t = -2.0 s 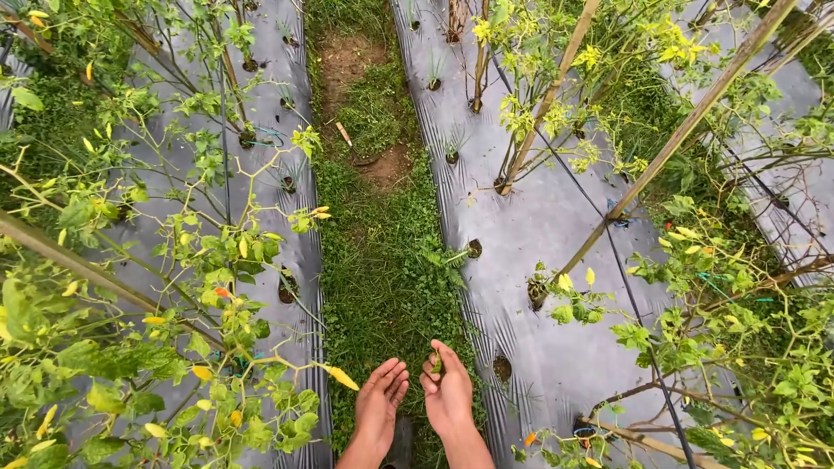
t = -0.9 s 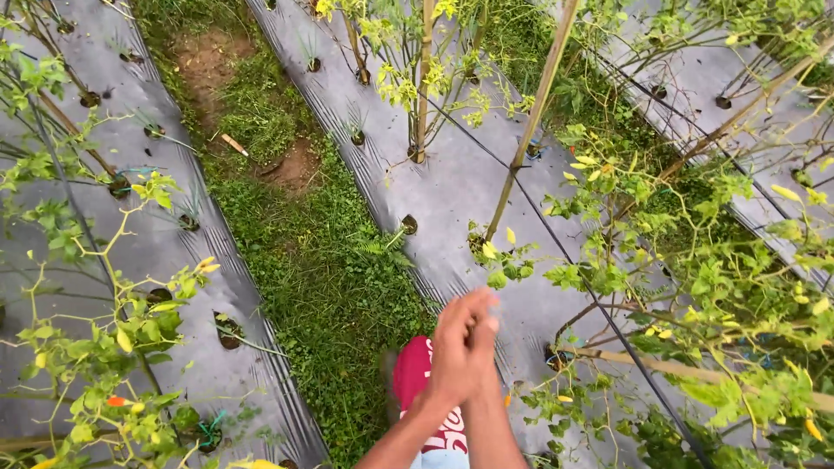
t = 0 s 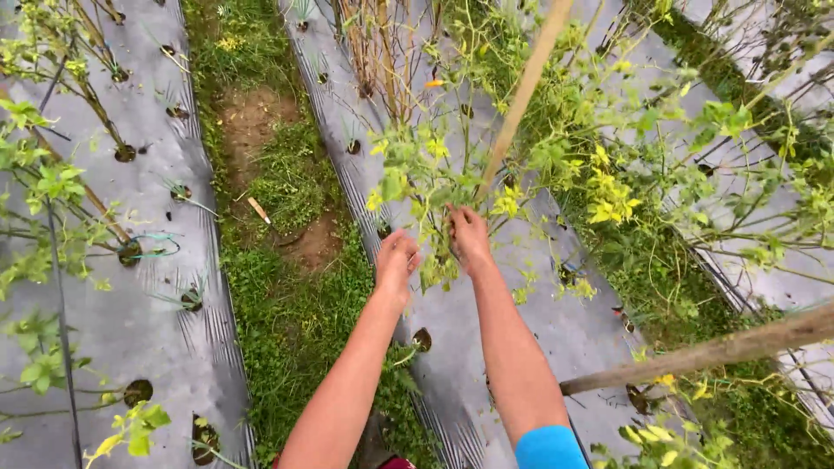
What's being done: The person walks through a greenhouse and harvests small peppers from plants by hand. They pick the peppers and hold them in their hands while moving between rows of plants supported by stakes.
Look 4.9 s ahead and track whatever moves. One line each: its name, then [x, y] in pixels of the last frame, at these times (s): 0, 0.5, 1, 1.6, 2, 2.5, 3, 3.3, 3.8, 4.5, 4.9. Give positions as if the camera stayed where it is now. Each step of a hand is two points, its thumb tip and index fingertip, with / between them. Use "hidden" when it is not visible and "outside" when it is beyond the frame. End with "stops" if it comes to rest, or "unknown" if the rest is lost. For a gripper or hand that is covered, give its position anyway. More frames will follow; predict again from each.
small bunch of green peppers and leaves: [452, 229] hidden hidden [445, 302] [384, 272] [366, 291] [360, 289] [360, 288] [356, 273] [353, 227] [351, 200]
left hand: [408, 241]/[404, 233] [435, 219]/[424, 218] [443, 216]/[431, 227] [390, 241]/[403, 217] [374, 115]/[384, 111] [430, 98]/[432, 83] [447, 79]/[444, 84] [433, 86]/[443, 78] [357, 142]/[365, 145] [305, 163]/[327, 139] [347, 2]/[347, 16]
right hand: [453, 210]/[446, 214] [453, 212]/[457, 213] [480, 217]/[472, 219] [461, 288]/[461, 283] [396, 260]/[383, 259] [377, 273]/[362, 281] [370, 274]/[360, 277] [369, 273]/[360, 276] [365, 257]/[354, 255] [353, 171]/[333, 177] [361, 184]/[351, 191]

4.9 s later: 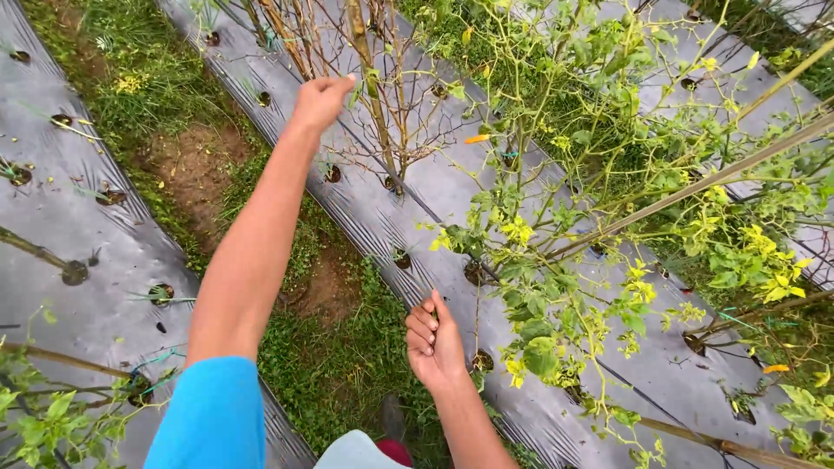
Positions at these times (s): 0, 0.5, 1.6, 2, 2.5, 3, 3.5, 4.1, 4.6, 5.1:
small bunch of green peppers and leaves: [434, 319] [458, 334] hidden hidden [491, 381] [532, 402] hidden hidden hidden [390, 394]
round green leaf: [540, 356] [540, 356] [540, 356] [540, 356] [540, 356] [540, 356] [543, 350] [532, 370] [448, 395] hidden
left hand: [355, 76]/[353, 89] [366, 79]/[385, 83] [477, 360]/[478, 322] [510, 391]/[490, 349] [493, 378]/[478, 342] [484, 338]/[496, 324] [552, 351]/[569, 331] [568, 385]/[576, 349] [423, 365]/[429, 351] [387, 394]/[390, 387]
right hand: [435, 293]/[431, 308] [461, 310]/[456, 325] [476, 356]/[471, 320] [495, 349]/[483, 343] [502, 358]/[496, 362] [562, 373]/[534, 370] [570, 336]/[552, 332] [557, 354]/[558, 331] [471, 384]/[462, 378] [389, 366]/[390, 380]

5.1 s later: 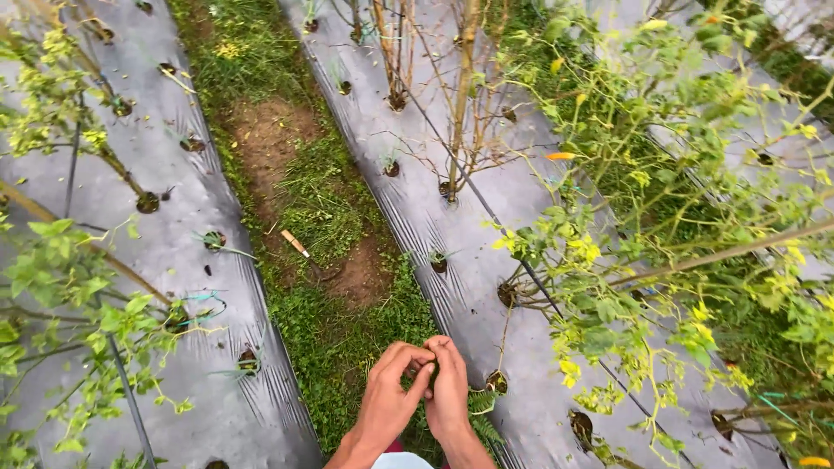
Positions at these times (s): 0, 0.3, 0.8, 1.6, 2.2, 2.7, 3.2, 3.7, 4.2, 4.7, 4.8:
small bunch of green peppers and leaves: [427, 369] [430, 363] [407, 365] [375, 356] [358, 356] [360, 359] [363, 350] [360, 352] [350, 338] [325, 324] [319, 324]
left hand: [429, 366]/[433, 359] [434, 375]/[436, 355] [413, 372]/[415, 359] [377, 367]/[382, 338] [362, 359]/[364, 339] [360, 363]/[360, 346] [370, 360]/[365, 341] [359, 354]/[364, 343] [347, 348]/[346, 339] [321, 326]/[321, 319] [311, 325]/[311, 317]
right hand: [431, 343]/[430, 356] [438, 346]/[433, 333] [411, 343]/[406, 330] [390, 330]/[360, 325] [371, 343]/[355, 331] [368, 351]/[362, 348] [375, 348]/[371, 351] [368, 341]/[353, 340] [349, 335]/[344, 333] [329, 318]/[324, 309] [323, 319]/[309, 316]

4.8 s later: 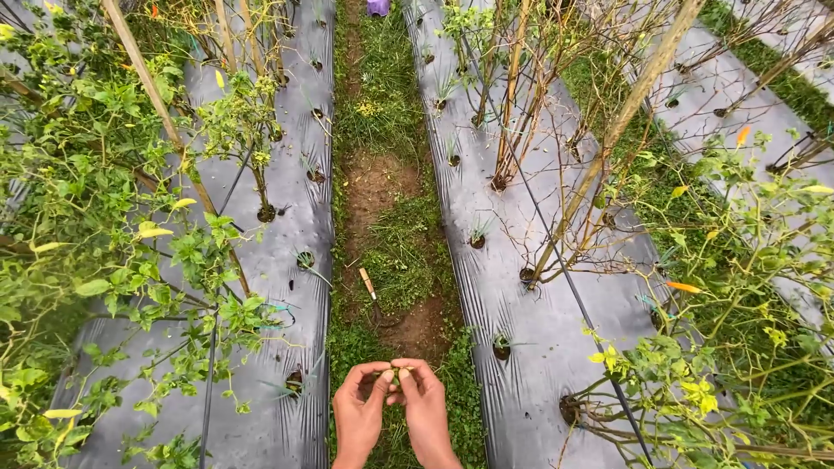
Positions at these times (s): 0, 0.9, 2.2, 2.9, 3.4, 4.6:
small bunch of green peppers and leaves: [396, 377] [409, 377] [444, 380] [472, 422] [436, 398] [410, 412]
left hand: [390, 375]/[390, 367] [400, 382]/[407, 367] [435, 383]/[440, 375] [475, 437]/[476, 414] [433, 404]/[437, 393] [406, 405]/[404, 404]
right hand: [401, 372]/[390, 365] [416, 377]/[406, 378] [452, 377]/[446, 377] [476, 416]/[465, 407] [438, 401]/[432, 386] [407, 424]/[408, 401]

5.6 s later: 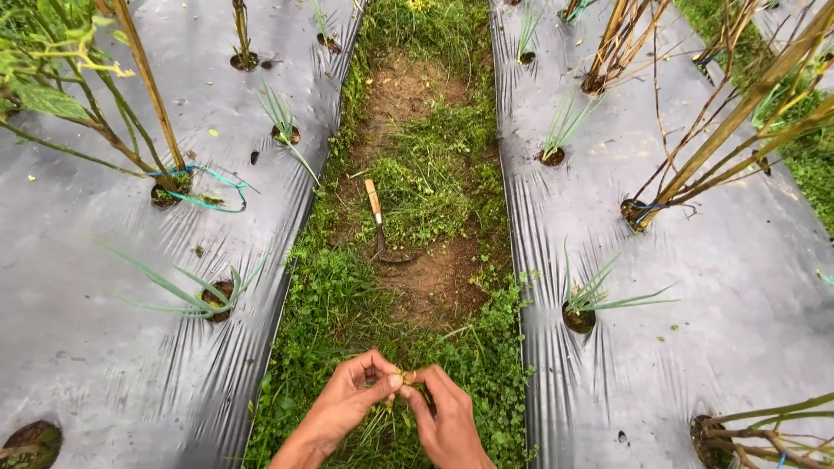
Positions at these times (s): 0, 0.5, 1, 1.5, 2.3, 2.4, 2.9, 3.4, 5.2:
small bunch of green peppers and leaves: [403, 380] [402, 365] [399, 361] [415, 363] [407, 360] [406, 363] [380, 343] [357, 335] hidden
left hand: [402, 383]/[395, 382] [395, 373]/[397, 367] [399, 365]/[397, 361] [408, 373]/[414, 365] [404, 366]/[405, 362] [404, 368]/[405, 364] [373, 349]/[375, 338] [361, 371]/[357, 326] unknown
right hand: [405, 388]/[404, 388] [409, 367]/[407, 371] [408, 373]/[398, 368] [420, 368]/[418, 376] [409, 366]/[411, 369] [409, 365]/[411, 371] [404, 365]/[402, 362] [394, 371]/[391, 361] unknown

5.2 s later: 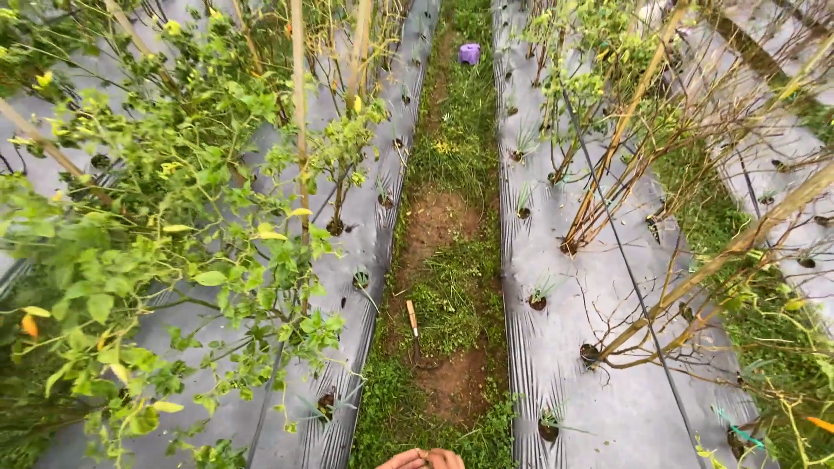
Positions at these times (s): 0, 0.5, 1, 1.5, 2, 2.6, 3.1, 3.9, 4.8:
small bunch of green peppers and leaves: hidden hidden hidden [427, 434] [432, 434] [431, 423] [425, 423] [404, 389] hidden

